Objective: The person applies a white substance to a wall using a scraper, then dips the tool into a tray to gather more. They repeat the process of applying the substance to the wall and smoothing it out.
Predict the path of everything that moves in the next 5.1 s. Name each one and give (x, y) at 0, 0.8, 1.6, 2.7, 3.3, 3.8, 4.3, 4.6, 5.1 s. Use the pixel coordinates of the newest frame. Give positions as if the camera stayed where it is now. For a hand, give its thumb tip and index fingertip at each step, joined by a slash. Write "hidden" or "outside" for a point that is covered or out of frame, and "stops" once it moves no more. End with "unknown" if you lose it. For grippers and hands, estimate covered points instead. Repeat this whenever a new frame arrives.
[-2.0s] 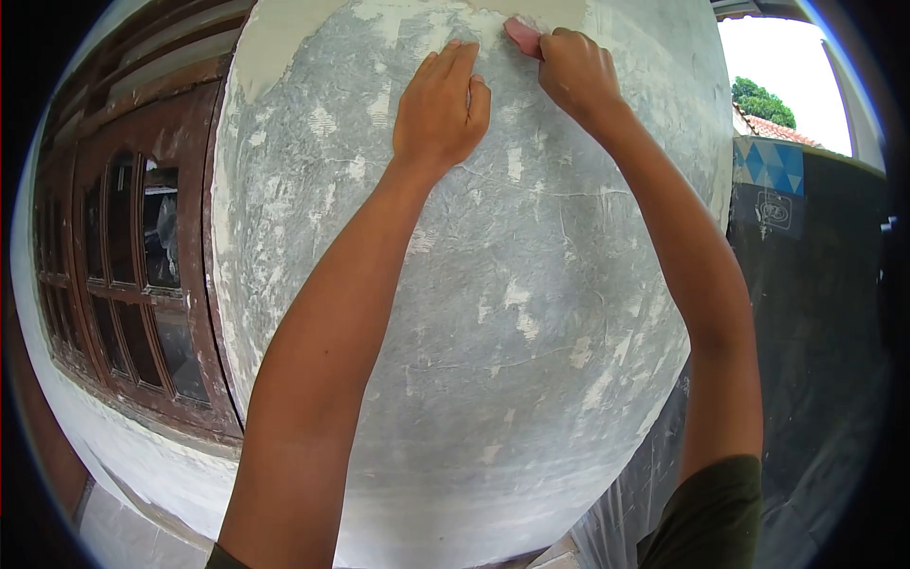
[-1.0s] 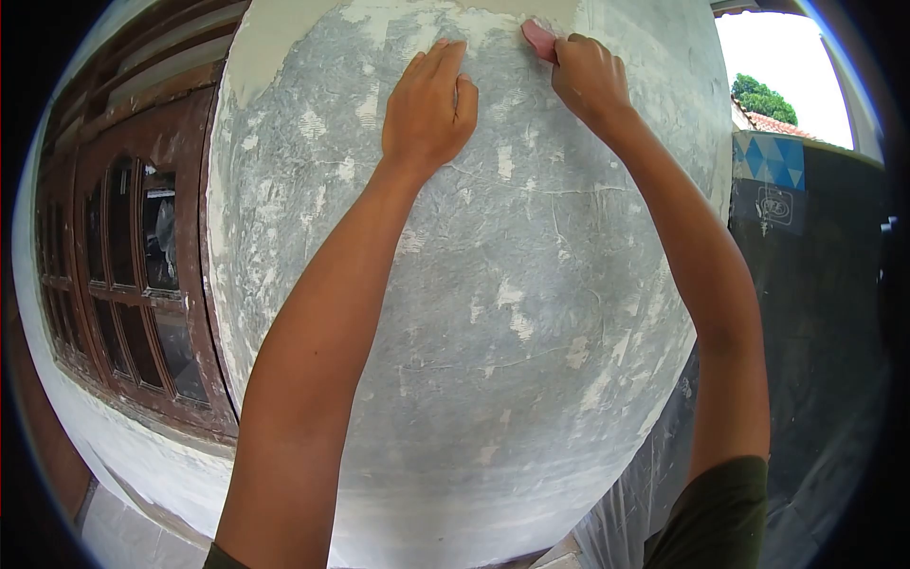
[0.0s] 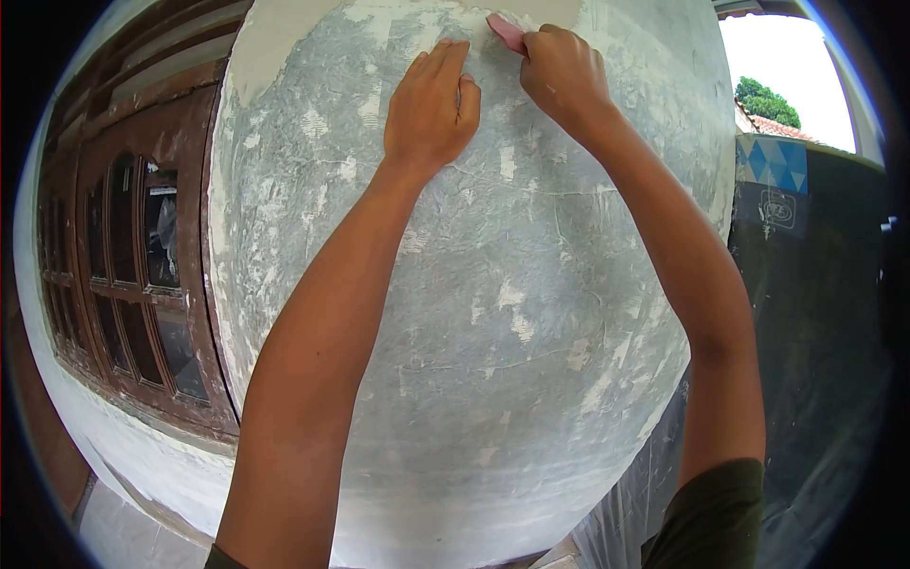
red plastic scraper: (508, 33) (538, 10) (549, 13) (550, 7) (552, 29) (557, 28) (547, 25) hidden hidden
right hand: (545, 45)/(541, 47) (553, 16)/(556, 21) (551, 9)/(565, 34) outside/(556, 14) (572, 47)/(571, 53) (572, 45)/(573, 50) (562, 40)/(554, 39) (558, 2)/(552, 8) outside/(558, 4)

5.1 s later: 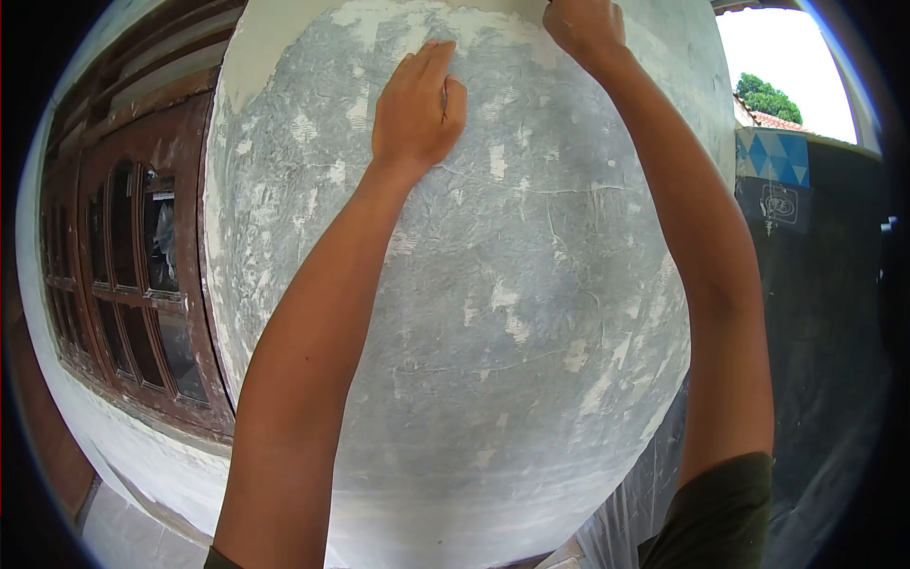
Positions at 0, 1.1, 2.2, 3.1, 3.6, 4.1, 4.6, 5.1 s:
red plastic scraper: hidden (568, 6) (523, 13) (549, 4) (555, 7) (561, 9) (567, 12) (552, 35)
right hand: outside (574, 3)/(569, 7) (538, 18)/(526, 15) (557, 8)/outside (561, 5)/outside (573, 10)/(562, 5) (581, 14)/(567, 8) (565, 4)/outside

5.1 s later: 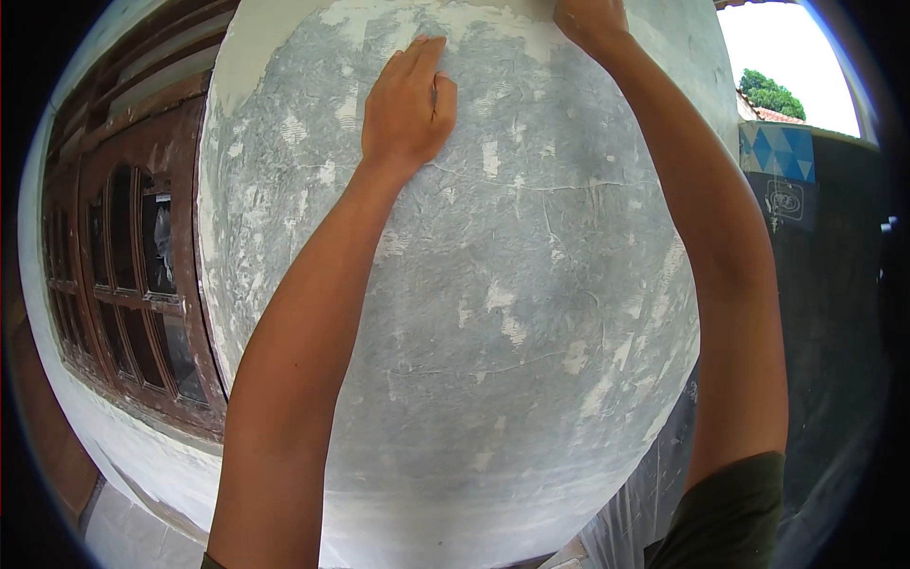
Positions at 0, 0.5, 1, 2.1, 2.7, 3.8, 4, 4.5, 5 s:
red plastic scraper: (545, 27) (521, 65) (576, 451) outside outside outside outside outside outside
left hand: (438, 75)/(439, 42) (434, 83)/(436, 51) (477, 367)/(485, 320) outside/(545, 568) outside outside outside outside outside
right hand: outside (531, 102)/(530, 95) (590, 462)/(592, 437) outside outside outside outside outside outside

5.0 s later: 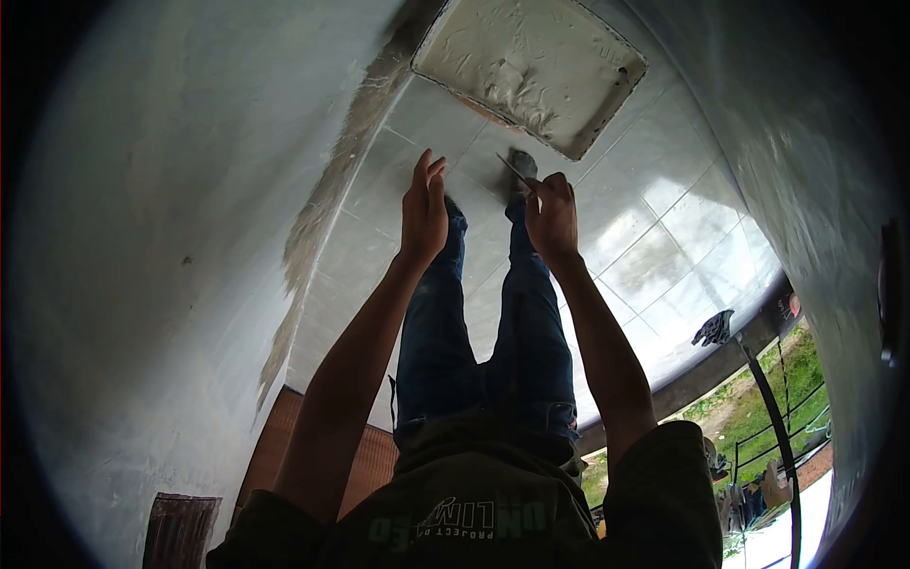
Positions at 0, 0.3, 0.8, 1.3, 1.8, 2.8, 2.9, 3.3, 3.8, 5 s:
red plastic scraper: (513, 171) (532, 129) (509, 109) (526, 108) (537, 108) hidden hidden hidden hidden hidden
right hand: (534, 192)/(529, 181) (554, 138)/(551, 139) (533, 118)/(528, 110) (544, 104)/(529, 91) (555, 104)/(543, 98) unknown

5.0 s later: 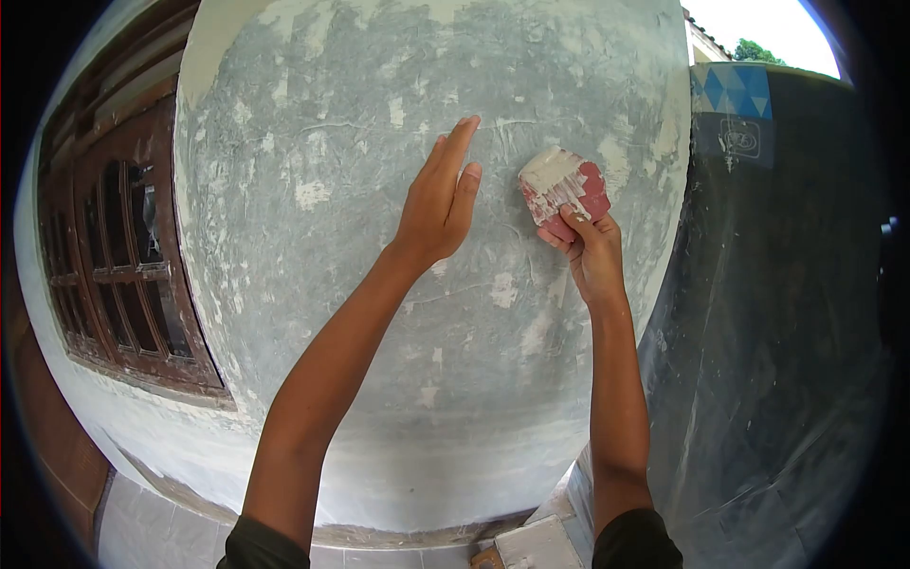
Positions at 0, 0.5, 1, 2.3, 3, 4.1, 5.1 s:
red plastic scraper: (563, 193) outside outside outside (446, 5) (460, 13) (434, 11)
left hand: (471, 164)/(475, 120) (432, 47)/(429, 14) (416, 38)/(406, 12) (407, 46)/(403, 22) unknown
right hand: (567, 205)/(557, 192) (555, 20)/(556, 19) outside outside (473, 9)/outside (488, 15)/(485, 10) (463, 15)/(462, 11)

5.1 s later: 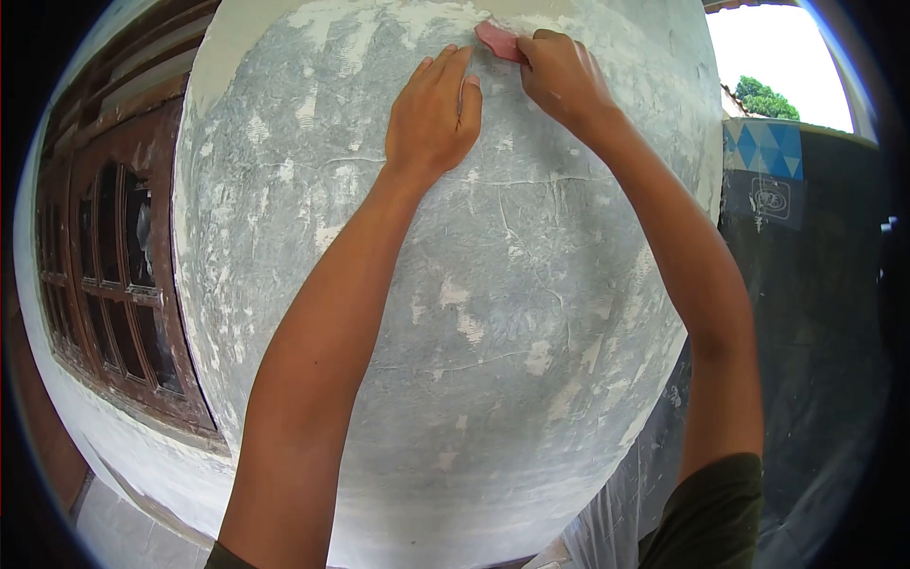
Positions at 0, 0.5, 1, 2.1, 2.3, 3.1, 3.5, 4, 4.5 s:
red plastic scraper: (500, 41) (520, 36) (519, 42) (516, 14) (513, 9) (550, 8) (535, 31) (521, 23) (518, 15)
right hand: (533, 51)/(530, 46) (549, 45)/(545, 41) (547, 59)/(543, 51) (527, 15)/(531, 23) (530, 17)/(528, 18) outside/(553, 15) (559, 47)/(555, 39) (546, 36)/(540, 32) (538, 29)/(529, 24)

